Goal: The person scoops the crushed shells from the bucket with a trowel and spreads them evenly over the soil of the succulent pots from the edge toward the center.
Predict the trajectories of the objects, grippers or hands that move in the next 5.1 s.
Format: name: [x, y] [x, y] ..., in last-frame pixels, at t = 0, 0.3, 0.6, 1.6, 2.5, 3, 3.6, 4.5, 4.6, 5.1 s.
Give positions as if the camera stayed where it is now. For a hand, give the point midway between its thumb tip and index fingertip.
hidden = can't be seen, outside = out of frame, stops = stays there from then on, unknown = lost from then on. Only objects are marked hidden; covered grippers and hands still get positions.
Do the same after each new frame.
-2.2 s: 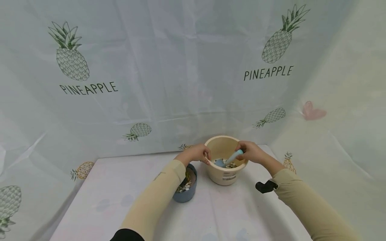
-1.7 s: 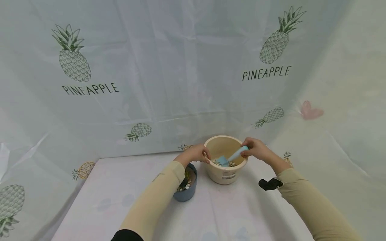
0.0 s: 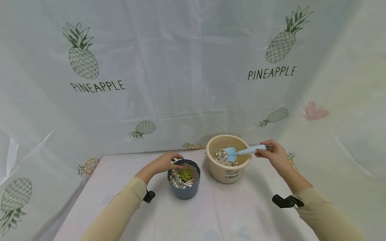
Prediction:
light blue trowel: [241, 153] [237, 154] [229, 158] [211, 172] [208, 179] [205, 178] [206, 180] [200, 178] stops
blue-gray succulent pot: [185, 180] [184, 180] [183, 180] [185, 182] [185, 185] [187, 184] [186, 185] [185, 186] stops
left hand: [184, 165] [179, 172] [173, 176] [177, 179] [179, 185] [179, 187] [178, 190] [179, 185] [178, 186] [177, 188]
right hand: [261, 147] [259, 148] [251, 152] [233, 169] [231, 182] [227, 181] [229, 182] [222, 179] [220, 178] [217, 174]

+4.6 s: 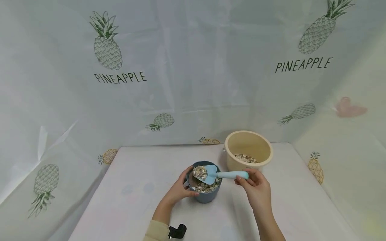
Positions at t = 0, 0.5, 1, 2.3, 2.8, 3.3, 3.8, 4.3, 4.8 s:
light blue trowel: [220, 175] [218, 175] [214, 175] [217, 176] [216, 173] [221, 174] [213, 169] [214, 169] [219, 166]
right hand: [242, 176] [238, 171] [232, 170] [232, 170] [231, 168] [238, 167] [229, 162] [231, 166] [237, 168]

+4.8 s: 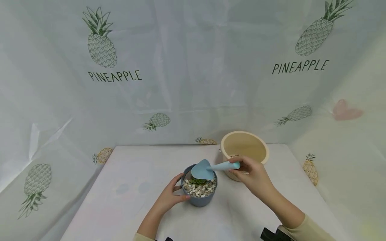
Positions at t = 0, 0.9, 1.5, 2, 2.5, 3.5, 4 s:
light blue trowel: [213, 168] [261, 151] [261, 149] [257, 148] [254, 150] [247, 155] [246, 157]
left hand: [187, 185] [223, 163] [231, 155] [228, 152] stops
right hand: [231, 169] [283, 152] [280, 148] [274, 147] [267, 147] [258, 157] [258, 156]

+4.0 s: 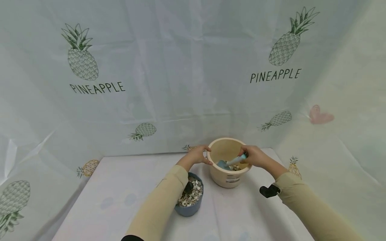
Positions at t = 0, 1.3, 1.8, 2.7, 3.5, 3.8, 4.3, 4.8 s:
light blue trowel: [231, 163] [238, 163] [241, 161] [245, 158] [241, 156] [236, 159] [220, 170] [212, 181]
left hand: [214, 158] [213, 158] [214, 158] [213, 159] [200, 159] [191, 168] [174, 179] [172, 195]
right hand: [242, 161] [253, 154] [260, 152] [261, 147] [263, 148] [258, 149] [242, 161] [233, 170]

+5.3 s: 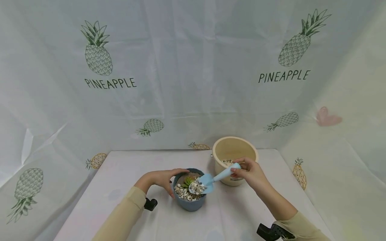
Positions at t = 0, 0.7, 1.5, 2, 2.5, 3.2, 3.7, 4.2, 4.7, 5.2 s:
light blue trowel: [215, 179] [209, 175] [206, 173] [204, 175] [202, 177] [199, 179] [199, 181] [202, 184] [197, 177] [197, 173]
right hand: [234, 168] [229, 165] [225, 164] [222, 167] [217, 168] [212, 172] [212, 178] [216, 178] [208, 168] [208, 164]

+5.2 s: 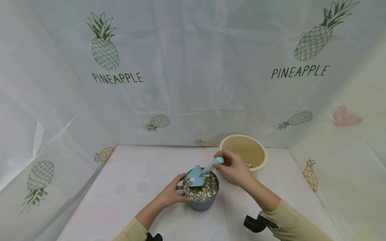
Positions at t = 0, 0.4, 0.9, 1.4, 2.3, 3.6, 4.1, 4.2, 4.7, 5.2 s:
light blue trowel: [203, 172] [205, 173] [207, 176] [221, 168] [258, 153] [253, 151] [246, 155] [245, 156] [244, 159] [244, 161]
left hand: [189, 188] [189, 188] [190, 190] [194, 172] [229, 157] [225, 156] stops
right hand: [215, 164] [218, 166] [220, 173] [239, 168] [279, 155] [262, 150] [256, 154] [255, 155] [255, 160] [256, 160]

